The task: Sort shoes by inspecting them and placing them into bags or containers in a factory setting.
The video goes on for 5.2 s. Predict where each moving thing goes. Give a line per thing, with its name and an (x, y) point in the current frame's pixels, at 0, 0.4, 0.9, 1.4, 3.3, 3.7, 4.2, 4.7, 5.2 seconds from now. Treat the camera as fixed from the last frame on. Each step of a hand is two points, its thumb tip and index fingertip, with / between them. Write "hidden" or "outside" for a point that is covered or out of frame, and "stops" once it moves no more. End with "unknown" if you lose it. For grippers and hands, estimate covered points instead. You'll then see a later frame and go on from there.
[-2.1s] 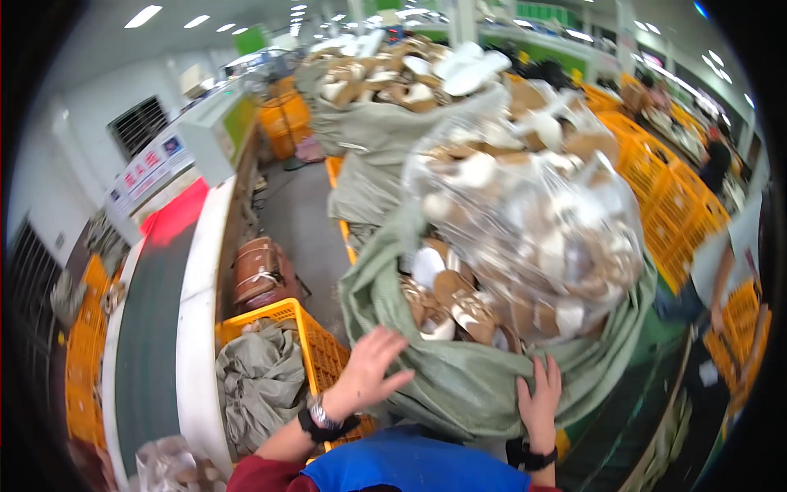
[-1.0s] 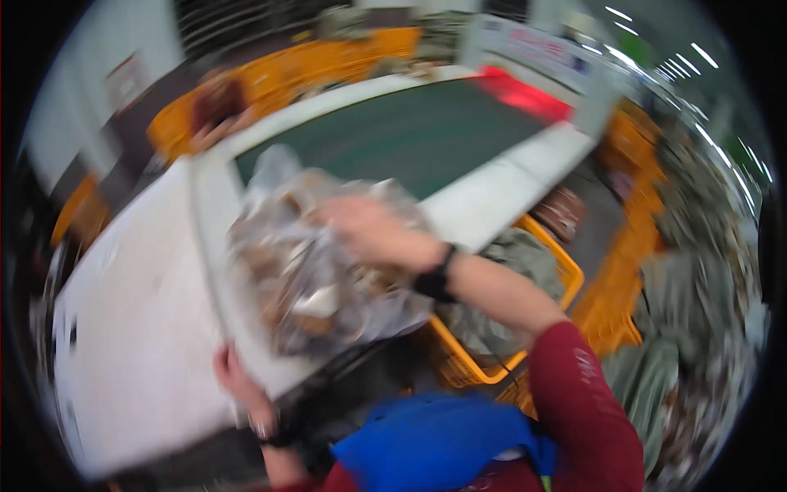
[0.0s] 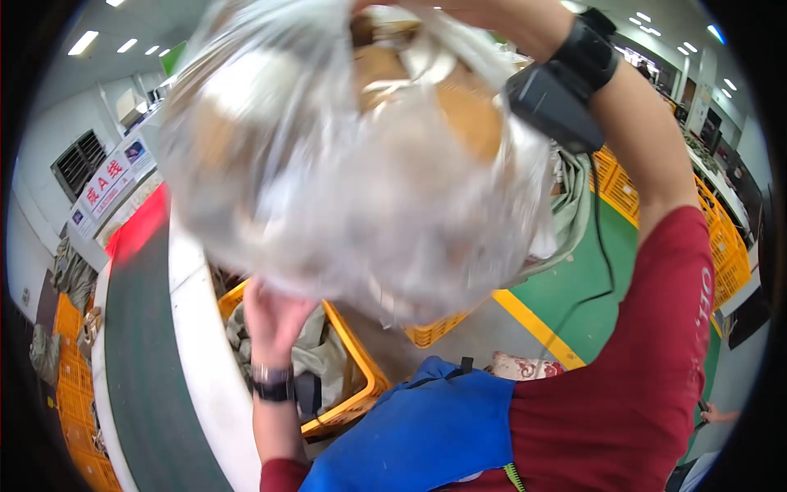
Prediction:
clear plastic bag of brown shoes: (357, 160) (416, 174) (414, 187) (455, 137) stops
left hand: (252, 268)/(292, 246) (361, 218)/(372, 215) (371, 234)/(381, 231) (406, 223)/(414, 221) (336, 431)/(316, 430) (340, 417)/(324, 427) (362, 485)/(341, 489) (290, 442)/(257, 449) (221, 366)/(202, 368)
right hand: (356, 10)/(353, 11) (490, 146)/(483, 138) (516, 92)/(524, 93) (493, 29)/(497, 38) (313, 344)/(303, 340) (311, 342)/(305, 343) (376, 273)/(379, 274) (342, 243)/(344, 242) (347, 223)/(352, 225)

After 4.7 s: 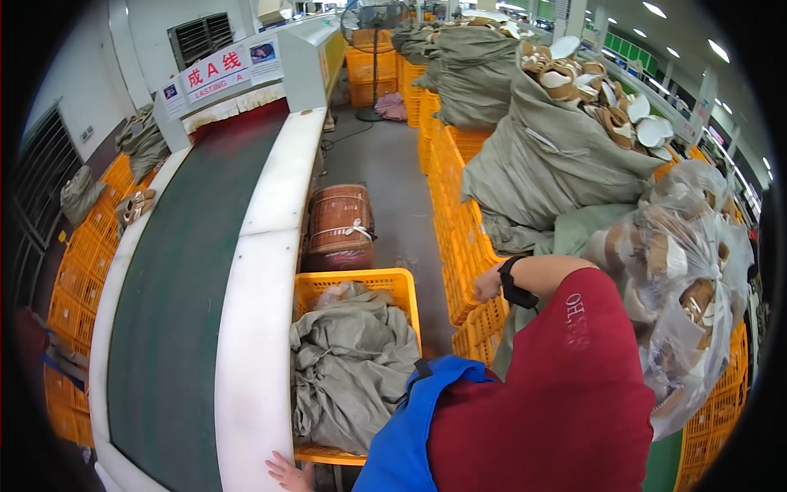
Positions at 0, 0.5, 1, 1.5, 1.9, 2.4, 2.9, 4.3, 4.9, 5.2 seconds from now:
bunch of brown and white shoe uppers: (572, 84) (572, 84) (572, 84) (572, 84) (572, 84) (572, 84) (572, 84) (587, 88) (560, 79) (550, 79)
left hand: (311, 463)/(273, 457) (272, 359)/(248, 347) (302, 262)/(293, 259) (395, 168)/(400, 160) (433, 140)/(439, 139) (498, 116)/(500, 117) (522, 47)/(532, 38) (587, 115)/(594, 129) (542, 68)/(551, 72) (539, 67)/(559, 53)
right hand: (481, 305)/(481, 300) (490, 274)/(492, 276) (490, 276)/(490, 281) (485, 273)/(487, 278) (511, 261)/(510, 268) (611, 190)/(610, 196) (612, 100)/(631, 111) (581, 82)/(579, 72) (558, 56)/(579, 76) (546, 60)/(575, 62)

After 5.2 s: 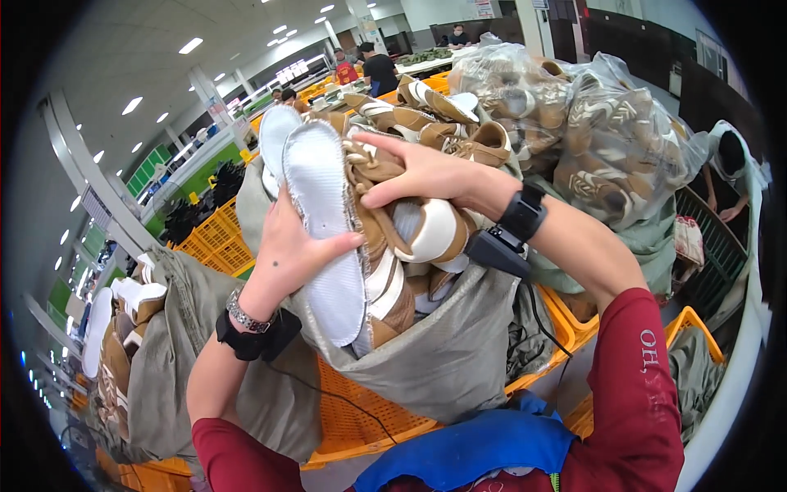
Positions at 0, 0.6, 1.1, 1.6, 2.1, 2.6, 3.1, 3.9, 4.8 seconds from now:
bunch of brown and white shoe uppers: (369, 228) (746, 290) hidden (674, 413) (666, 416) stops
bunch of brown and white shoe uppers: (412, 117) (412, 117) (412, 117) (412, 117) (412, 117) (412, 117) (412, 117) (382, 147) (390, 156)

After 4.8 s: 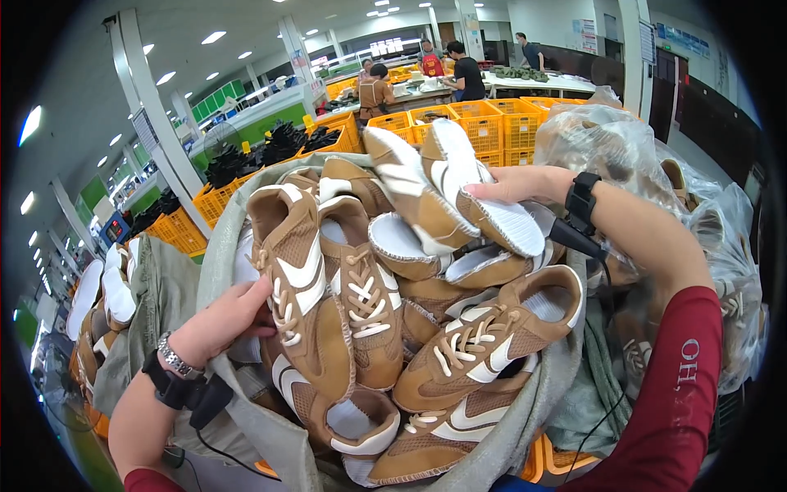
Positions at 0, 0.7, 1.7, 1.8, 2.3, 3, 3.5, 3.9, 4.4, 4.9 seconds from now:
bunch of brown and white shoe uppers: (387, 246) (379, 250) (433, 127) (662, 276) hidden hidden outside outside outside hidden
left hand: (274, 276)/(285, 292) (310, 268)/(339, 282) (101, 54)/(240, 37) unknown
right hand: (463, 186)/(466, 188) (432, 221)/(426, 236) unknown

